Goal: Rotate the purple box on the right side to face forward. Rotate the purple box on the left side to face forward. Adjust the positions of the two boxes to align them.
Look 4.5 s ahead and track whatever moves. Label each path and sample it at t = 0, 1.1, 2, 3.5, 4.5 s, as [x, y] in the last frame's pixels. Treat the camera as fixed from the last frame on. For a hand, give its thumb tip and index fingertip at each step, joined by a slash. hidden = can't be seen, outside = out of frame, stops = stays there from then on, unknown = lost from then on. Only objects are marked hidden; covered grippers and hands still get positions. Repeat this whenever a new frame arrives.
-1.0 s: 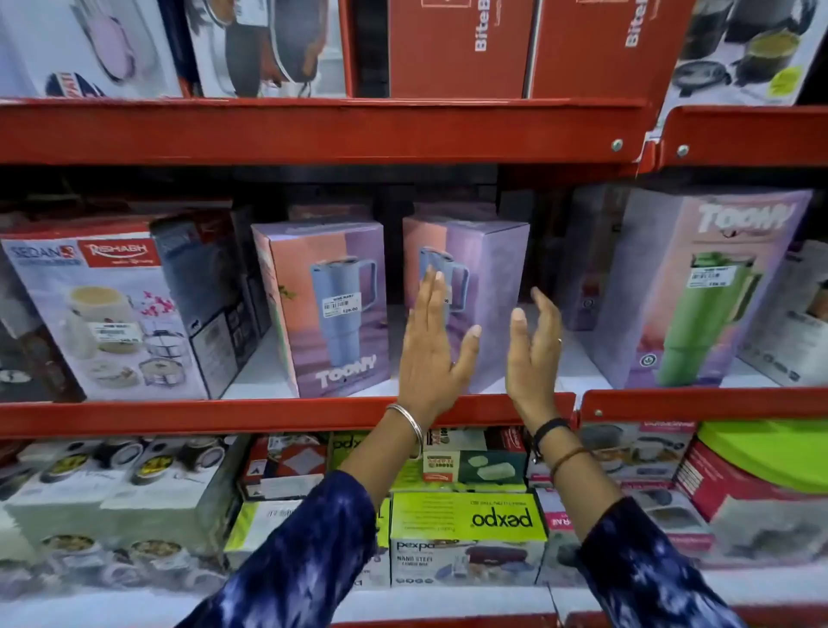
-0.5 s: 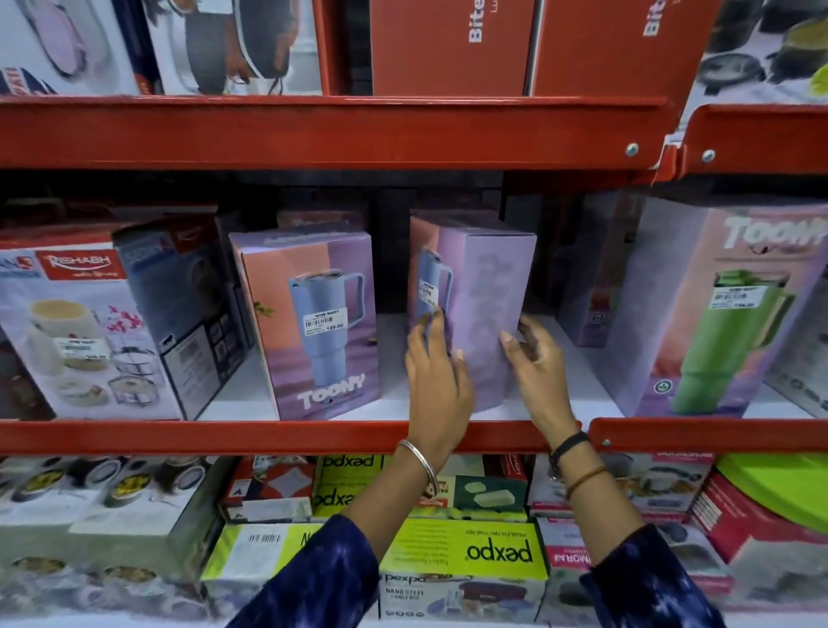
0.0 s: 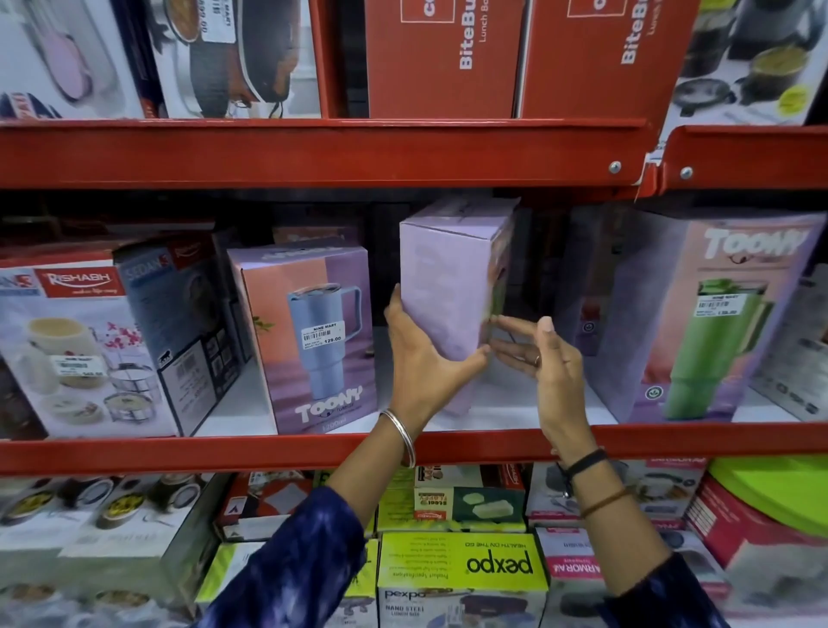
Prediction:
purple Toony tumbler box: [457, 295] [462, 325] stops
purple Toony tumbler box: [308, 338] [308, 338] [308, 338] [295, 316] [283, 334]
left hand: [493, 348]/[405, 283] [429, 344]/[406, 302] [231, 371]/[222, 340] [252, 320]/[243, 297] [212, 349]/[232, 323]
right hand: [539, 320]/[501, 316] [503, 336]/[507, 311] [305, 387]/[337, 347] [281, 363]/[351, 300] [341, 348]/[349, 342]

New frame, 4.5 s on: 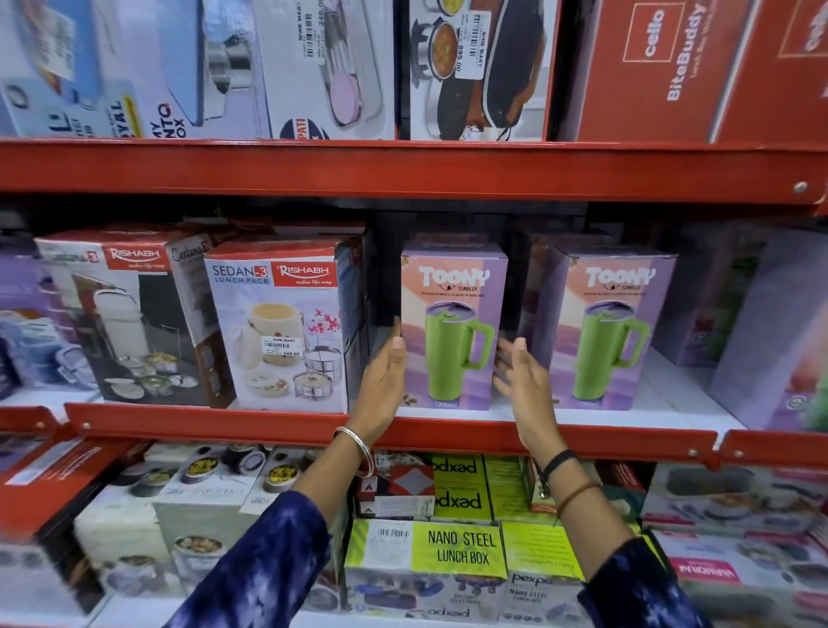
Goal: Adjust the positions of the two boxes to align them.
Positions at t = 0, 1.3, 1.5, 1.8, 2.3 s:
purple Toony tumbler box: [602, 329] [602, 329] [602, 329] [602, 329] [615, 340]
left hand: [404, 337]/[400, 316] [540, 384]/[525, 341] [578, 367]/[567, 334] [559, 339]/[558, 322] [575, 347]/[564, 332]
right hand: [511, 342]/[495, 339] [660, 362]/[620, 349] [705, 352]/[668, 340] [701, 341]/[653, 340] [730, 360]/[664, 357]

